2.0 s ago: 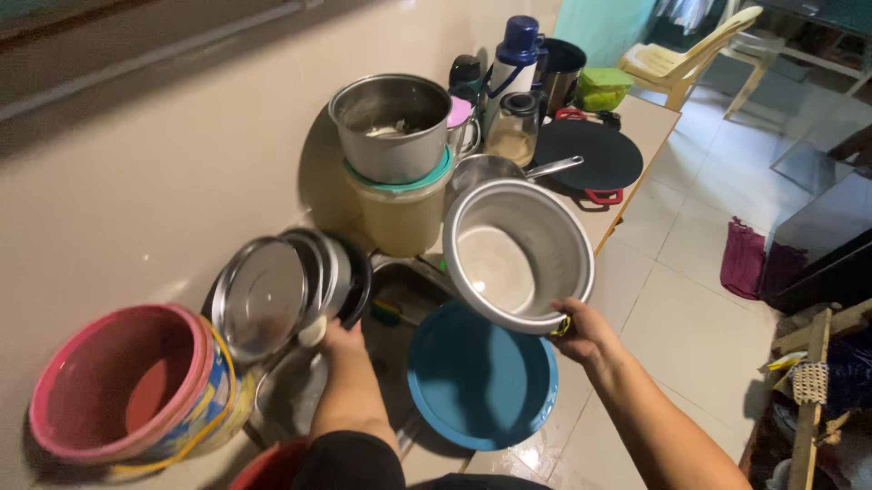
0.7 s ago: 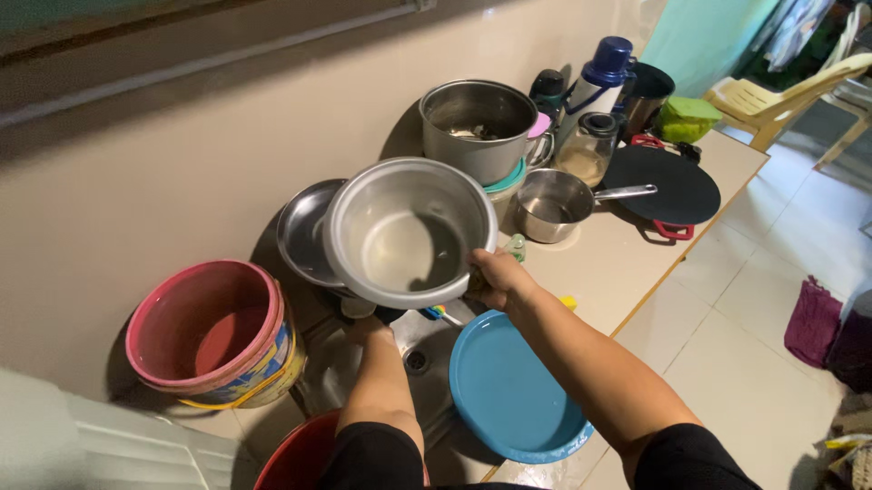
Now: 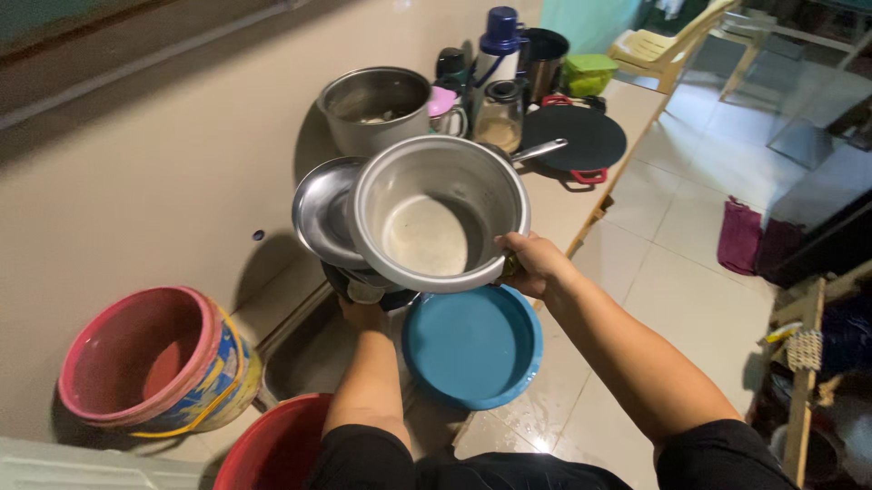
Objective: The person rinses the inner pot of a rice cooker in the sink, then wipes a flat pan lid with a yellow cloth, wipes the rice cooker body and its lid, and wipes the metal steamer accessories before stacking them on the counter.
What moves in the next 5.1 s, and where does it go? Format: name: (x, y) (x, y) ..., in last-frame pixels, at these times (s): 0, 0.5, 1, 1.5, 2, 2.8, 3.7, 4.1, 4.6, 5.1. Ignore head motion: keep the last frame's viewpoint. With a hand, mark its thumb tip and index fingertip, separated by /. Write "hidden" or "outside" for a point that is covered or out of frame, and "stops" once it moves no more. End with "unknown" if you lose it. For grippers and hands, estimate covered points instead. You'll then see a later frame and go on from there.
silver rice cooker inner pot: (439, 214) (553, 211) (645, 207) (654, 190) (616, 151) (574, 107) (588, 56) (617, 52) (673, 76) (706, 64)
yellow cloth: (508, 265) (616, 275) (706, 266) (710, 233) (665, 178) (611, 121) (579, 40) (591, 105) (651, 70) (711, 34)
flat steel lid: (328, 211) (414, 199) (483, 198) (511, 196) (488, 197) (472, 176) (501, 147) (514, 133) stops
nested aluminum steamer trays: (364, 283) (446, 273) (520, 272) (553, 257) (537, 232) (505, 186) (530, 161) stops
black saucepan: (391, 298) (473, 290) (547, 289) (578, 271) (566, 240) (535, 197) stops
left hand: (363, 279)/(343, 278) (442, 267)/(422, 263) (515, 267)/(494, 261) (550, 254)/(534, 248) (534, 236)/(527, 229) (526, 204)/(521, 207) (612, 84)/(600, 80) (651, 79)/(639, 76) (708, 92)/(702, 88) (725, 76)/(723, 88)
right hand: (499, 238)/(491, 233) (613, 245)/(603, 238) (706, 235)/(696, 232) (706, 211)/(696, 211) (659, 156)/(648, 158) (608, 108)/(594, 113) (581, 34)/(566, 36) (592, 103)/(585, 102) (701, 101)/(692, 108) (710, 41)/(709, 40)

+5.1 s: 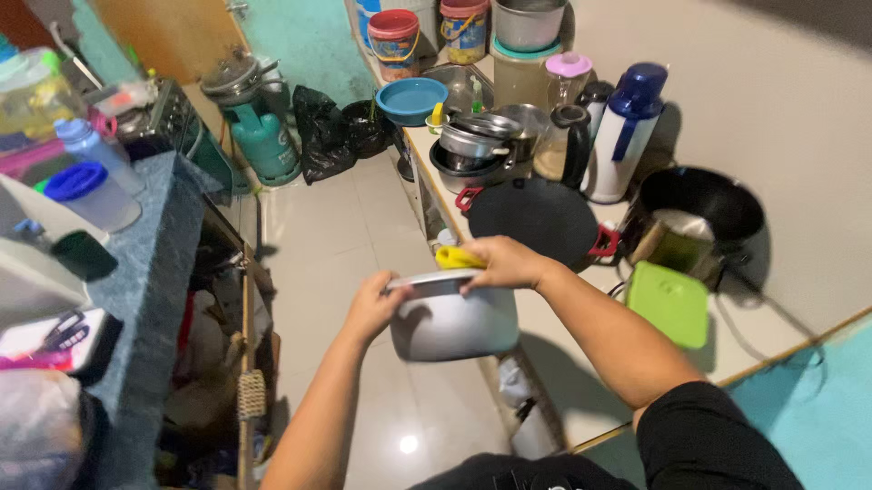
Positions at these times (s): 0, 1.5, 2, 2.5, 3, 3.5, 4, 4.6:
silver rice cooker inner pot: (454, 316) (500, 349) (547, 319) (595, 328) (556, 283) (536, 259) (524, 259) (572, 253)
yellow cloth: (458, 257) (557, 367) (581, 356) (610, 269) (603, 300) (590, 311) (626, 275) (615, 236)
left hand: (409, 288)/(402, 288) (443, 379)/(450, 374) (492, 354)/(505, 352) (574, 352)/(578, 343) (530, 303)/(533, 314) (486, 289)/(490, 286) (475, 296)/(492, 286) (600, 318)/(591, 310)
right hand: (467, 297)/(458, 268) (568, 422)/(570, 372) (596, 401)/(591, 364) (613, 307)/(608, 272) (617, 298)/(605, 274) (593, 271)/(560, 279) (642, 260)/(604, 263) (613, 233)/(579, 242)

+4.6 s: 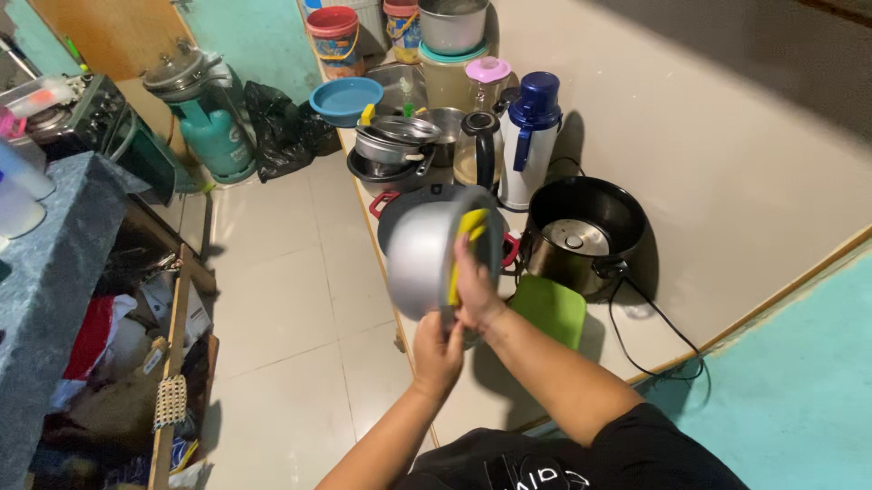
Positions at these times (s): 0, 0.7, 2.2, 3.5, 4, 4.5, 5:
silver rice cooker inner pot: (436, 261) (498, 330) (587, 199) (582, 216) (577, 226) stops
yellow cloth: (467, 245) (471, 295) (613, 264) (623, 268) (621, 277) (503, 296) (435, 285)
left hand: (461, 325)/(452, 317) (441, 328)/(441, 320) (496, 305)/(495, 313) (481, 342)/(478, 349) (480, 346)/(477, 352) (433, 332)/(430, 337) (392, 299)/(388, 297)
right hand: (462, 243)/(436, 251) (472, 293)/(458, 282) (617, 234)/(615, 237) (623, 234)/(614, 247) (620, 248)/(612, 256) (512, 270)/(492, 277) (453, 266)/(437, 262)

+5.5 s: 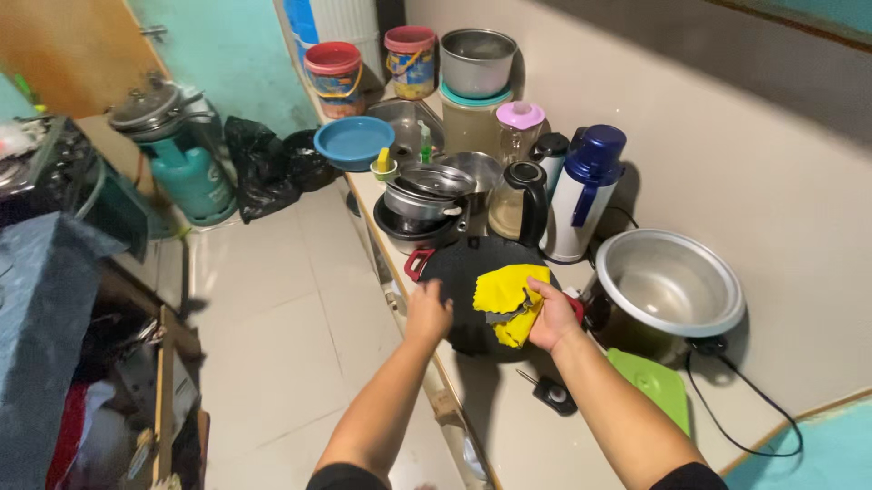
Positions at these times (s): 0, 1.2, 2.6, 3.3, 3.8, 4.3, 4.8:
yellow cloth: (511, 299) (448, 224) (573, 392) (619, 352) (623, 366) (577, 369) (557, 347)
flat steel lid: (436, 181) (442, 174) (561, 315) (580, 328) (594, 399) (553, 351) (568, 420)
nested aluminum steamer trays: (420, 204) (415, 202) (488, 307) (485, 288) stops
left hand: (447, 301)/(437, 282) (416, 208)/(410, 211) (480, 330)/(469, 335) (570, 392)/(572, 367) (564, 445)/(581, 395) (515, 348)/(534, 347) (508, 383)/(537, 394)
right hand: (530, 276)/(509, 274) (446, 214)/(449, 184) (586, 379)/(577, 361) (591, 389)/(593, 351) (643, 344)/(603, 346) (573, 380)/(572, 370) (541, 343)/(563, 311)

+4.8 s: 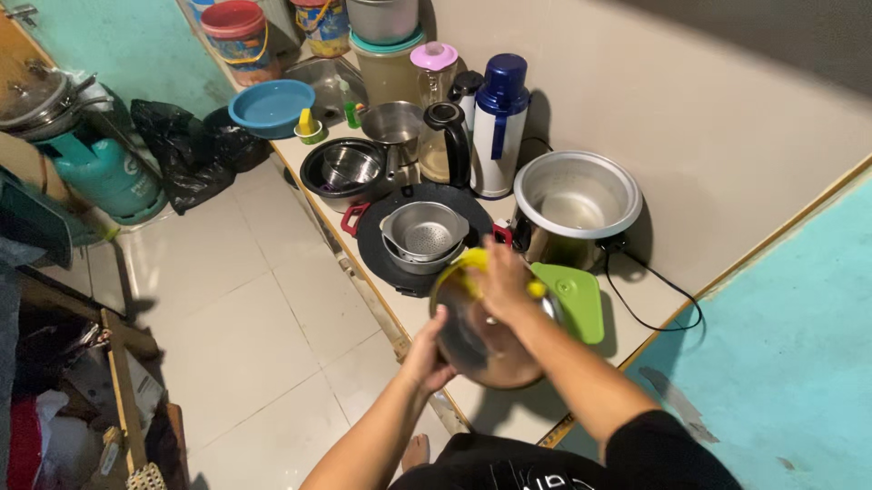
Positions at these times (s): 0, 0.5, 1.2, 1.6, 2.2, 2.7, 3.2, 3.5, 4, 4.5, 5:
yellow cloth: (480, 269) (448, 268) (433, 260) (423, 249) (437, 256) (450, 230) (511, 340) (550, 320) (476, 307) (493, 350) (489, 307)
flat steel lid: (490, 324) (464, 296) (449, 236) (436, 221) stops
perforated steel steamer basket: (349, 166) (349, 166) (349, 166) (349, 166) (348, 165) (468, 232) (496, 293) (531, 302) (490, 278) (498, 295) (481, 308)
left hand: (439, 307)/(468, 312) (410, 289)/(447, 292) (373, 238)/(360, 223) (369, 210)/(363, 191) (360, 183)/(357, 179) (443, 259)/(440, 241) (499, 333)/(498, 321) (491, 329)/(497, 329) (450, 293)/(437, 287) (453, 296)/(428, 290) (437, 319)/(416, 318)
right hand: (466, 269)/(481, 238) (450, 303)/(449, 276) (447, 282)/(437, 263) (435, 268)/(427, 254) (441, 264)/(444, 248) (447, 261)/(446, 231) (507, 312)/(487, 311) (544, 267)/(515, 264) (479, 316)/(477, 304) (515, 359)/(500, 339) (512, 302)/(488, 291)

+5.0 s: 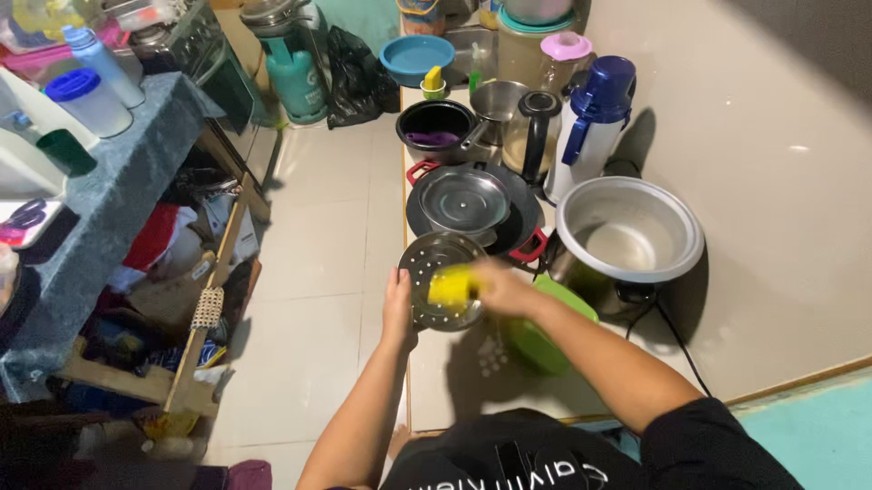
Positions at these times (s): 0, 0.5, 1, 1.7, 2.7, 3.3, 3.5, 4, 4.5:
yellow cloth: (454, 284) (430, 244) (430, 249) (483, 292) (484, 312) (503, 318) (538, 316) (584, 337) (606, 312)
flat steel lid: (462, 199) (462, 199) (462, 199) (462, 199) (462, 199) (462, 199) (462, 199) (467, 203) (486, 261)
perforated steel steamer basket: (444, 280) (451, 274) (445, 271) (426, 270) (441, 268) (452, 269) (489, 274) (531, 292) (573, 239)
left hand: (402, 267)/(397, 263) (407, 264)/(401, 251) (406, 262)/(398, 247) (369, 260)/(412, 255) (474, 283)/(452, 297) (470, 314)/(467, 309) (475, 272)/(468, 257) (452, 226)/(455, 231) (436, 255)/(437, 262)
right hand: (476, 291)/(461, 271) (436, 266)/(433, 259) (442, 262)/(441, 259) (471, 238)/(454, 249) (482, 259)/(460, 273) (484, 282)/(485, 282) (520, 276)/(517, 278) (567, 304)/(562, 303) (602, 266)/(594, 264)

